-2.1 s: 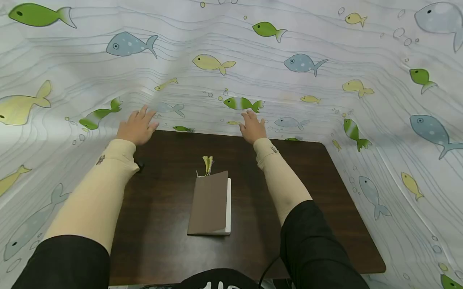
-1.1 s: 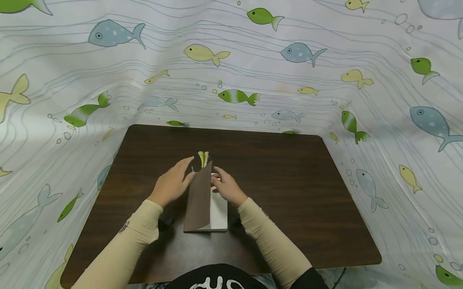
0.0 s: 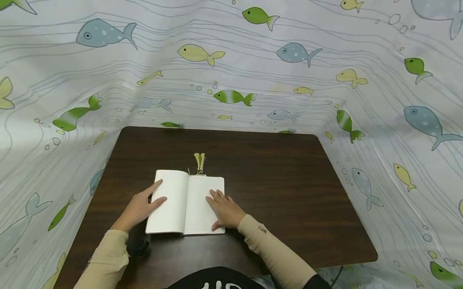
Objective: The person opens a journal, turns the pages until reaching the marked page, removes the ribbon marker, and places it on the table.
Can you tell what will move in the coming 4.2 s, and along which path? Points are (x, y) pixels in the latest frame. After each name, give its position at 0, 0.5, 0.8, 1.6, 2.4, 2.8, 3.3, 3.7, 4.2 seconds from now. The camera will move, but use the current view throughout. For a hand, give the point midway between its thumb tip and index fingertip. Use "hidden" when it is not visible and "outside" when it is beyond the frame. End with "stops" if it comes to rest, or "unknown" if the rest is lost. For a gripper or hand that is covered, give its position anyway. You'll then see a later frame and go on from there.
brown-covered journal: (187, 204) (187, 197) (190, 191) stops
left hand: (158, 190) (155, 186) (159, 179) (162, 181) (159, 176) (160, 180) (163, 183) stops
right hand: (204, 215) (205, 207) (209, 200) (211, 185) (174, 194) (190, 200) (215, 200) (214, 199) (215, 190)

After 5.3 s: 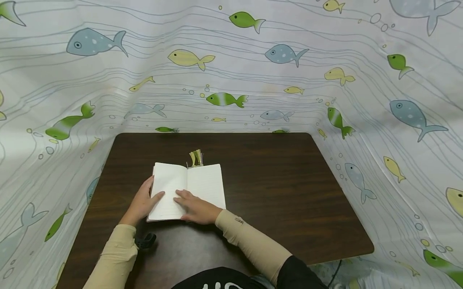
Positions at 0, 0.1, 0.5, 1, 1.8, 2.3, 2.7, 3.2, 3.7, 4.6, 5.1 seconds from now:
left hand: (153, 185) (152, 184) (157, 188) (157, 188) (157, 183) (156, 178) (152, 174) (156, 177) (158, 180) stops
right hand: (171, 210) (176, 208) (204, 203) (208, 200) (206, 190) (195, 183) (174, 199) (186, 201) (208, 196) (211, 188) (195, 181)

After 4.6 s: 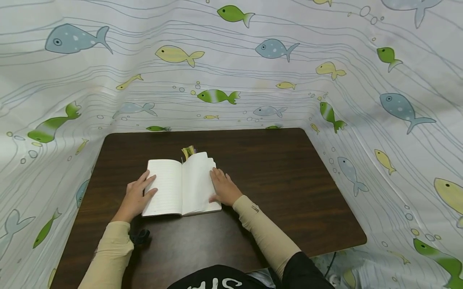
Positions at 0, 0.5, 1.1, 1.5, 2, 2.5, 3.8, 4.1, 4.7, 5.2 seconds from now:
left hand: (149, 183) (151, 183) (143, 176) (153, 186) (151, 187) (152, 187) (142, 178) (151, 187) (151, 189) unknown
right hand: (205, 187) (187, 180) (166, 204) (173, 202) (202, 197) (202, 196) (173, 195) (169, 203) (192, 183) (186, 184)

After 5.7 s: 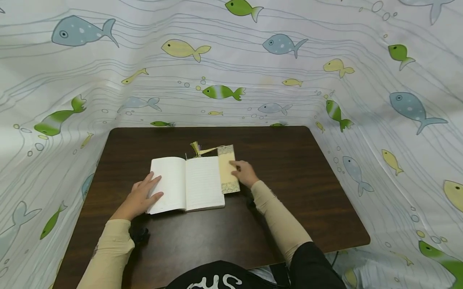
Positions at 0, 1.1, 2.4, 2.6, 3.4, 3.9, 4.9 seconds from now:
yellow bookmark with tassel: (228, 169) (297, 155) (304, 167) stops
right hand: (226, 168) (282, 155) (204, 185) (199, 179) (168, 202) (197, 192) (209, 188)

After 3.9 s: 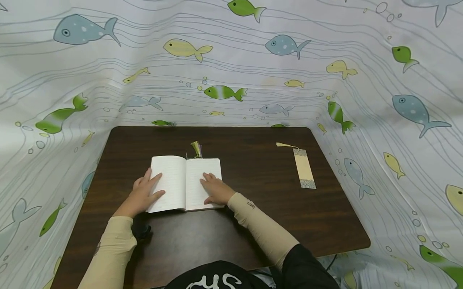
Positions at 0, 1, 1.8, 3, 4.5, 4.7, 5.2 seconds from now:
right hand: (197, 192) (209, 188) (202, 173) (174, 201) (209, 190) (210, 185) (196, 179)

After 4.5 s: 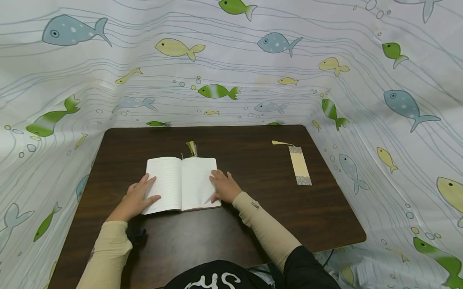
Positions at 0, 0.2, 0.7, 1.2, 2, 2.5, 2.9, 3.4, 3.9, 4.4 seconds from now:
right hand: (205, 189) (206, 184) (192, 178) (169, 197) (182, 198) (205, 190) (206, 189) (207, 183) (198, 177) (179, 179)

